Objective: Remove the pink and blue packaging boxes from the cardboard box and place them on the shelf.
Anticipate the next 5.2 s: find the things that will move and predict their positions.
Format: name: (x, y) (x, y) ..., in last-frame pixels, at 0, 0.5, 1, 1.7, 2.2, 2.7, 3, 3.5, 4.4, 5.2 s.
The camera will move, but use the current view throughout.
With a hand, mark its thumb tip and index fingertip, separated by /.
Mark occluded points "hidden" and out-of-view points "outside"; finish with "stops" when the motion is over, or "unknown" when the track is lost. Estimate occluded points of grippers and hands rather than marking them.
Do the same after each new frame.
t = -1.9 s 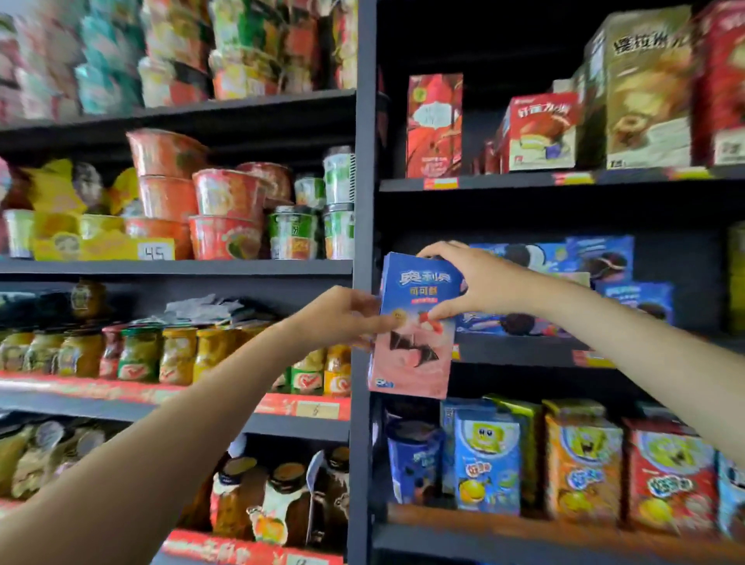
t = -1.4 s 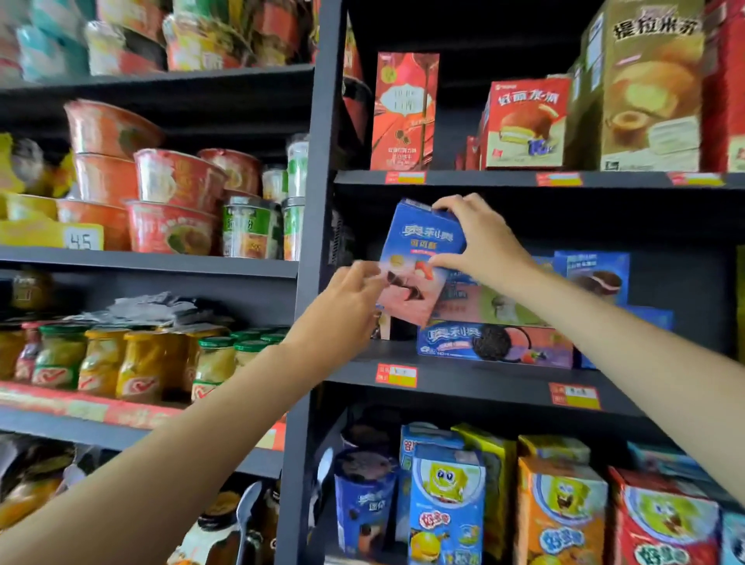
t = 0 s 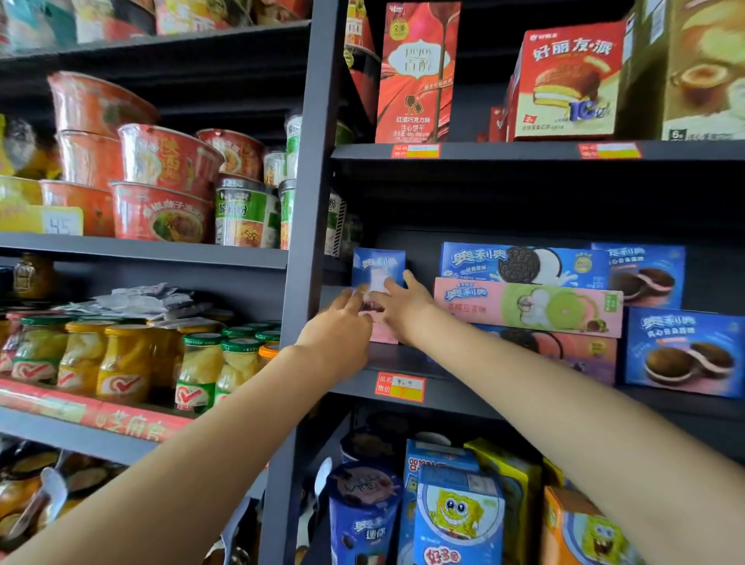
pink and blue Oreo wafer box: (378, 294) (364, 299) (364, 299) (364, 299) (364, 299) (364, 299) (364, 299) (364, 299) hidden hidden
pink and blue Oreo wafer box: hidden hidden outside outside hidden outside outside (126, 479) (370, 296) (370, 296)
left hand: (363, 330)/(370, 304) (307, 365)/(325, 337) outside unknown
right hand: (394, 331)/(378, 314) (391, 321)/(364, 284) outside outside outside outside outside (123, 474)/(155, 384) (384, 283)/(389, 244) (151, 436)/(135, 423)

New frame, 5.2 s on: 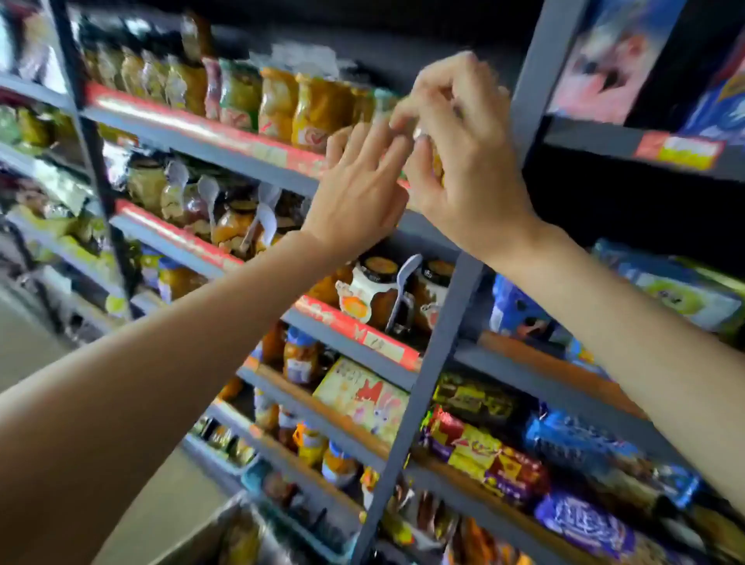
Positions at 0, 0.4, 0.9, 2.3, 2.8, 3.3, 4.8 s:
blue Oreo strawberry cake box: outside outside outside (275, 360) outside hidden hidden
left hand: (398, 183)/(407, 144) (113, 522)/(131, 495) outside (240, 373)/(272, 289) unknown
right hand: (424, 133)/(403, 121) (198, 522)/(196, 501) outside (268, 279)/(288, 274) unknown

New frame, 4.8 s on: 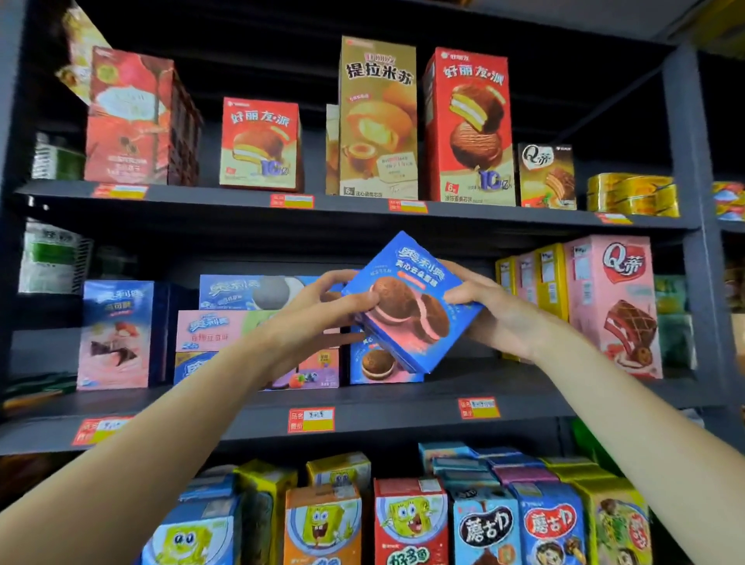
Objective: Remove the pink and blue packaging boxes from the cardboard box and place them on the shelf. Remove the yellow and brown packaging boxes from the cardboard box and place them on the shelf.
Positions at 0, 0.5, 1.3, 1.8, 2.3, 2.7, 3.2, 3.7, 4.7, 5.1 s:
blue Oreo strawberry cake box: (412, 302) (448, 274) (388, 290) stops
left hand: (380, 298)/(373, 282) (339, 265)/(346, 263) (341, 310)/(352, 285) (366, 348)/(358, 330) (385, 336)/(365, 316) (376, 366)/(361, 335) outside unknown
right hand: (437, 299)/(414, 268) (458, 292)/(470, 251) (398, 297)/(424, 278) (413, 330)/(430, 291) (411, 328)/(417, 297) (406, 346)/(395, 322) outside unknown

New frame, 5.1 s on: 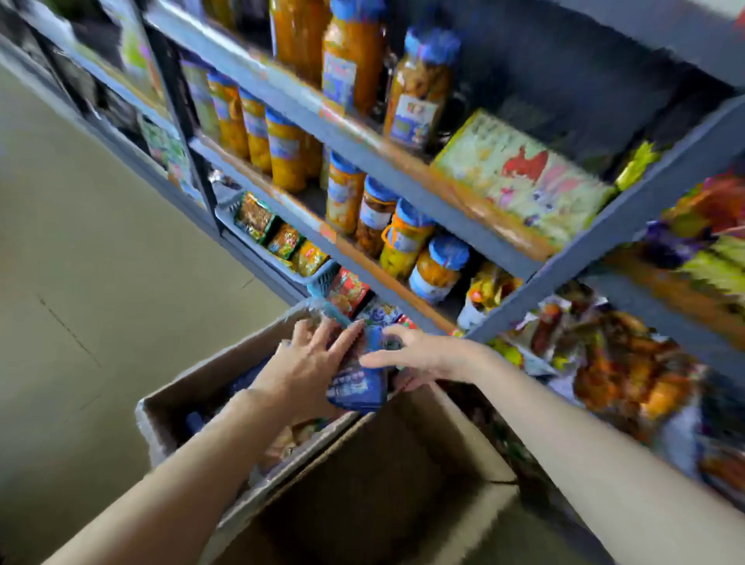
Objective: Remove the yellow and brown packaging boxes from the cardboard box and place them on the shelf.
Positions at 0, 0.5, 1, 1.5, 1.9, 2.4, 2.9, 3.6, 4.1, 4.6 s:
blue and orange Oreo wafer box: (196, 422) hidden hidden hidden hidden hidden hidden hidden (206, 419) (272, 303)

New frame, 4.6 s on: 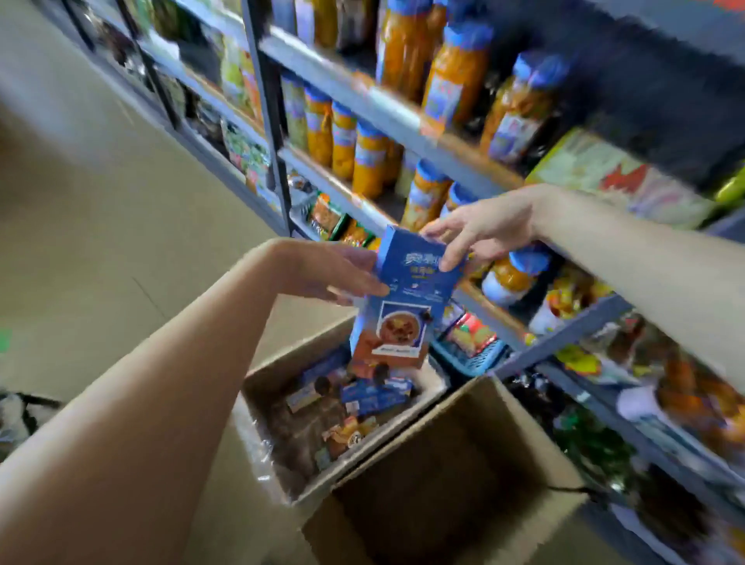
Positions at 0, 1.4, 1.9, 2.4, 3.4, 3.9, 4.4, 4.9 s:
yellow Q cake box: (372, 346) (372, 346) (372, 346) (372, 346) (372, 346) (359, 369) (364, 343) outside

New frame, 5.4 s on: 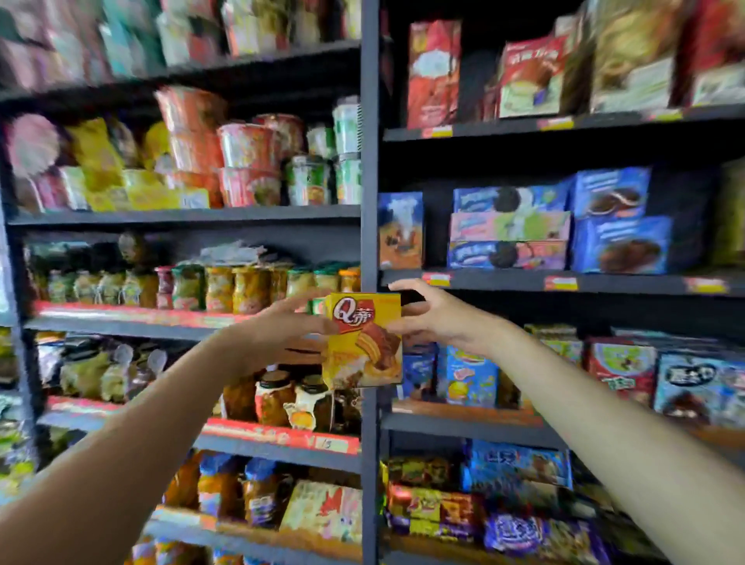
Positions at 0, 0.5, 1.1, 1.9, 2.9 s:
yellow Q cake box: (363, 339) (655, 240) outside stops
left hand: (345, 335)/(343, 296) (654, 225)/(622, 205) outside outside outside
right hand: (388, 332)/(384, 295) (642, 251)/(663, 183) outside outside outside

